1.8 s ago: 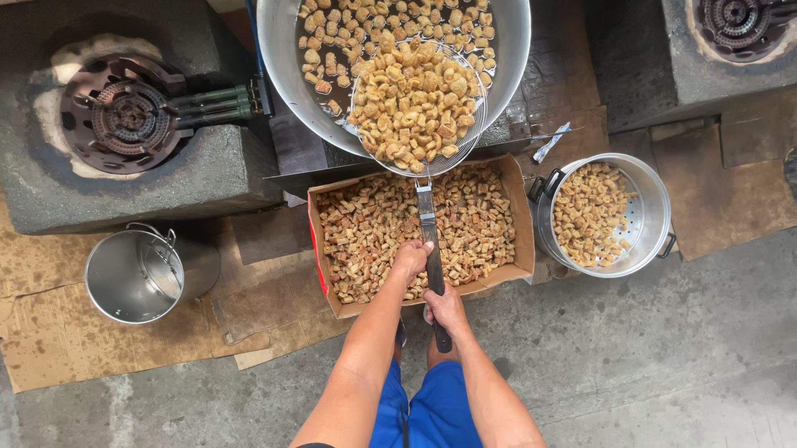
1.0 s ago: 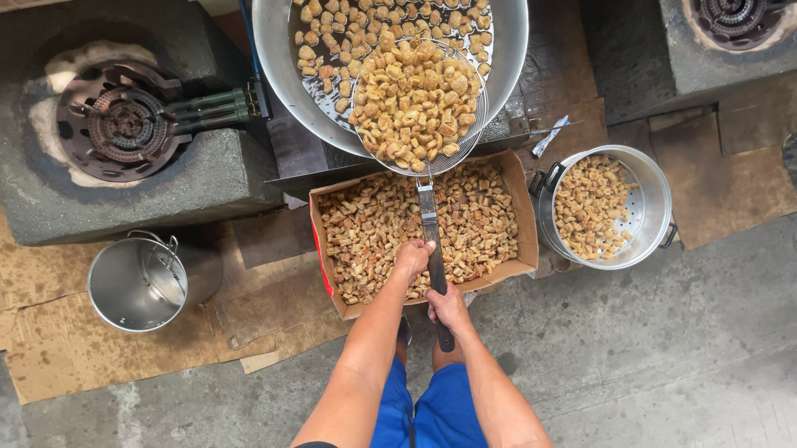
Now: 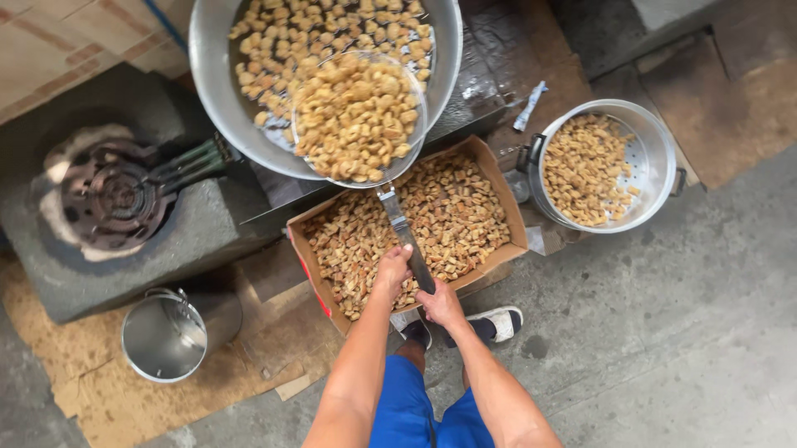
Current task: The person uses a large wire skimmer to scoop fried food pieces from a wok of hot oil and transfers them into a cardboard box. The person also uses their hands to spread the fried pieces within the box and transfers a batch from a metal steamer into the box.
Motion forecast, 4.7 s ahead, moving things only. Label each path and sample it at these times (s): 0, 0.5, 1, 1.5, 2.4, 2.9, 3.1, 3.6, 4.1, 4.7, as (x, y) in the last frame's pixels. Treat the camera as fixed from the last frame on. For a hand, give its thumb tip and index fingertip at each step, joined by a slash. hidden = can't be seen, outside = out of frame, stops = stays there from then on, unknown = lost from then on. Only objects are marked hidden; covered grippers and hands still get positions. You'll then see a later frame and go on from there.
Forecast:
large wire skimmer: (366, 141) (419, 158) (582, 181) (669, 234) (667, 243) (654, 198) (627, 177) (475, 87) outside (297, 6)
large batch of fried pieces: (355, 117) (394, 131) (566, 150) (677, 218) (598, 155) stops
left hand: (409, 246)/(413, 250) (453, 260)/(456, 264) (557, 292)/(557, 297) (608, 305)/(604, 315) (607, 289)/(610, 302) (591, 303)/(589, 307) (583, 305)/(582, 308) (507, 266)/(498, 244) (453, 187)/(442, 149) (340, 158)/(337, 130)
right hand: (417, 293)/(421, 291) (482, 311)/(483, 304) (575, 343)/(575, 347) (603, 336)/(606, 345) (583, 321)/(605, 320) (608, 339)/(599, 336) (595, 355)/(588, 346) (510, 290)/(506, 288) (543, 106)/(554, 100) (468, 64)/(475, 55)

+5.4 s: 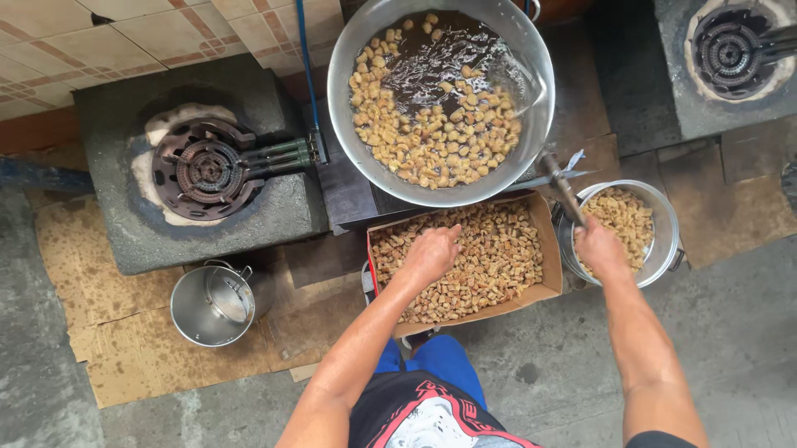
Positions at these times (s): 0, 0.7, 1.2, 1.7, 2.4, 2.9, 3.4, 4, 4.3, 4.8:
large wire skimmer: (523, 106) (427, 122) (455, 119) (468, 143) (460, 173) (453, 174) (449, 183) (449, 179) (446, 185) (456, 180)
medium batch of fried pieces: hidden (409, 99) (447, 99) (460, 127) (451, 152) (443, 155) (441, 160) (444, 153) (443, 159) (456, 153)
left hand: (458, 246)/(457, 225) (440, 262)/(436, 245) (444, 262)/(443, 251) (450, 281)/(448, 273) (472, 266)/(471, 268) (466, 270)/(466, 275) (461, 277)/(458, 281) (447, 278)/(441, 283) (439, 281)/(437, 285) (437, 283)/(436, 287)
right hand: (579, 227)/(587, 220) (455, 225)/(450, 229) (476, 252)/(471, 255) (481, 276)/(477, 276) (469, 306)/(469, 306) (464, 315)/(467, 318) (458, 321)/(461, 326) (437, 323)/(439, 326) (428, 324)/(429, 329) (424, 327)/(425, 327)

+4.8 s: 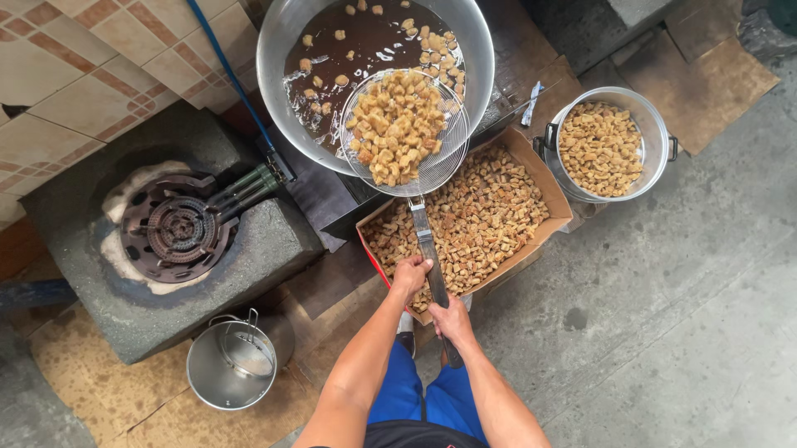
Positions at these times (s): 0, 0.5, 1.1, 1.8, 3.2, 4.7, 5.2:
large wire skimmer: (407, 152) (403, 167) (406, 162) (409, 148) (668, 210) (682, 188) (576, 127)
medium batch of fried pieces: (396, 126) (389, 144) (392, 138) (388, 126) (650, 187) (612, 155) (612, 155)
left hand: (432, 260)/(433, 265) (427, 263)/(428, 269) (428, 263)/(429, 270) (436, 247)/(438, 252) (626, 304)/(614, 302) (647, 288)/(631, 273) (601, 265)/(568, 236)
right hand: (432, 306)/(433, 306) (430, 310)/(433, 312) (432, 311)/(431, 309) (444, 294)/(447, 295) (621, 328)/(620, 332) (638, 317)/(639, 316) (600, 274)/(598, 266)

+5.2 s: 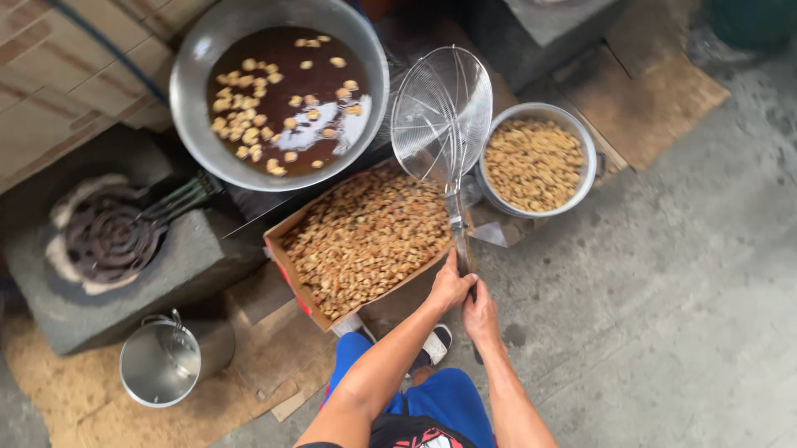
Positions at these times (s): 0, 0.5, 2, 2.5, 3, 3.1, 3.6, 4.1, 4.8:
large wire skimmer: (445, 141) (386, 54) (296, 47) (306, 105) (229, 115) (223, 107) (220, 71) (248, 70) (267, 33)
small batch of fried pieces: (261, 109) (261, 109) (261, 109) (261, 109) (229, 113) (226, 105) (221, 59) (257, 66) (273, 12)
left hand: (474, 277)/(450, 247) (388, 179)/(381, 154) (289, 166)/(281, 154) (271, 190)/(267, 177) (248, 201)/(244, 189) (240, 204)/(238, 193) (238, 205)/(236, 193) (244, 172)/(242, 161) (258, 169)/(256, 156)
right hand: (468, 286)/(470, 277) (419, 181)/(433, 171) (386, 114)/(392, 102) (375, 192)/(386, 176) (286, 188)/(287, 190) (278, 183)/(277, 181) (277, 181)/(280, 174) (294, 145)/(297, 151) (305, 148)/(313, 139)

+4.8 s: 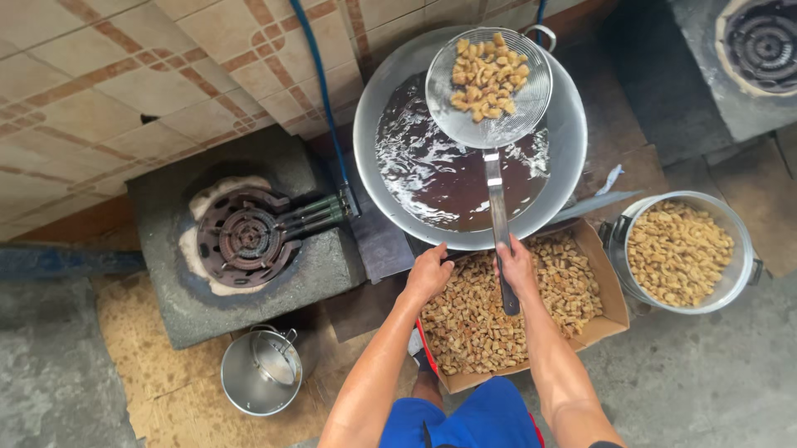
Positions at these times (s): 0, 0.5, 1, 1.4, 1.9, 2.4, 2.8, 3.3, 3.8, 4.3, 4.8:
large wire skimmer: (489, 108) (483, 154) (470, 145) (455, 133) (464, 152) (487, 203) (489, 215) (485, 220) (494, 205) (486, 213) (477, 223)
small batch of fried pieces: (488, 77) (473, 121) (463, 124) (442, 114) (455, 124) (482, 176) (482, 185) (472, 188) (481, 172) (476, 178) (470, 188)
left hand: (450, 262)/(443, 241) (483, 262)/(477, 256) (497, 253)/(495, 248) (476, 227)/(469, 227) (481, 263)/(483, 266) (510, 310)/(513, 314) (519, 330)/(519, 334) (523, 324)/(524, 329) (527, 325)/(527, 325) (513, 320)/(514, 323) (498, 330)/(499, 332)
right hand: (497, 244)/(501, 230) (497, 310)/(495, 293) (497, 267)/(503, 249) (478, 240)/(475, 229) (482, 285)/(481, 290) (513, 336)/(511, 342) (526, 356)/(524, 360) (532, 354)/(530, 357) (532, 352)/(531, 357) (517, 355)/(514, 359) (501, 362)/(500, 365)

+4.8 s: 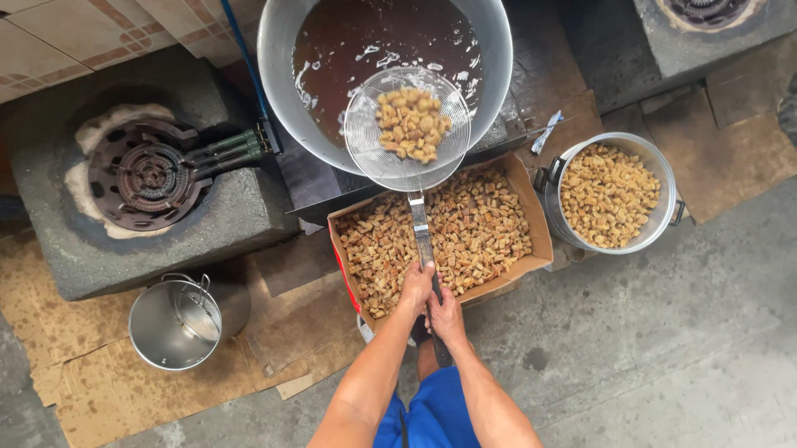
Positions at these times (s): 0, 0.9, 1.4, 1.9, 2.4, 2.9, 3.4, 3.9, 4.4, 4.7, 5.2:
large wire skimmer: (410, 149) (526, 162) (698, 255) (690, 259) (704, 260) (637, 212) (447, 216) (447, 209) (441, 212) (444, 223) (443, 204)
small batch of fried pieces: (411, 123) (520, 130) (687, 230) (635, 233) (635, 233) hidden hidden hidden hidden hidden hidden
heap of small brown fried pieces: (433, 239) (433, 239) (433, 239) (433, 239) (433, 239) (433, 239) (433, 239) (468, 245) (466, 252) (461, 248) (458, 247)
left hand: (431, 263)/(432, 266) (498, 288)/(491, 292) (618, 347)/(613, 346) (625, 338)/(621, 348) (619, 342)/(615, 350) (556, 303)/(546, 293) (406, 331)/(395, 328) (409, 327)/(402, 322) (410, 332)/(402, 327) (409, 341)/(400, 336) (417, 326)/(407, 324)
right hand: (429, 290)/(428, 295) (481, 311)/(477, 307) (603, 360)/(619, 355) (614, 355)/(637, 350) (606, 352)/(626, 347) (530, 333)/(524, 318) (527, 253)/(548, 250) (492, 249)/(499, 240) (503, 239)/(516, 231) (522, 203)/(528, 197) (466, 238)/(471, 226)

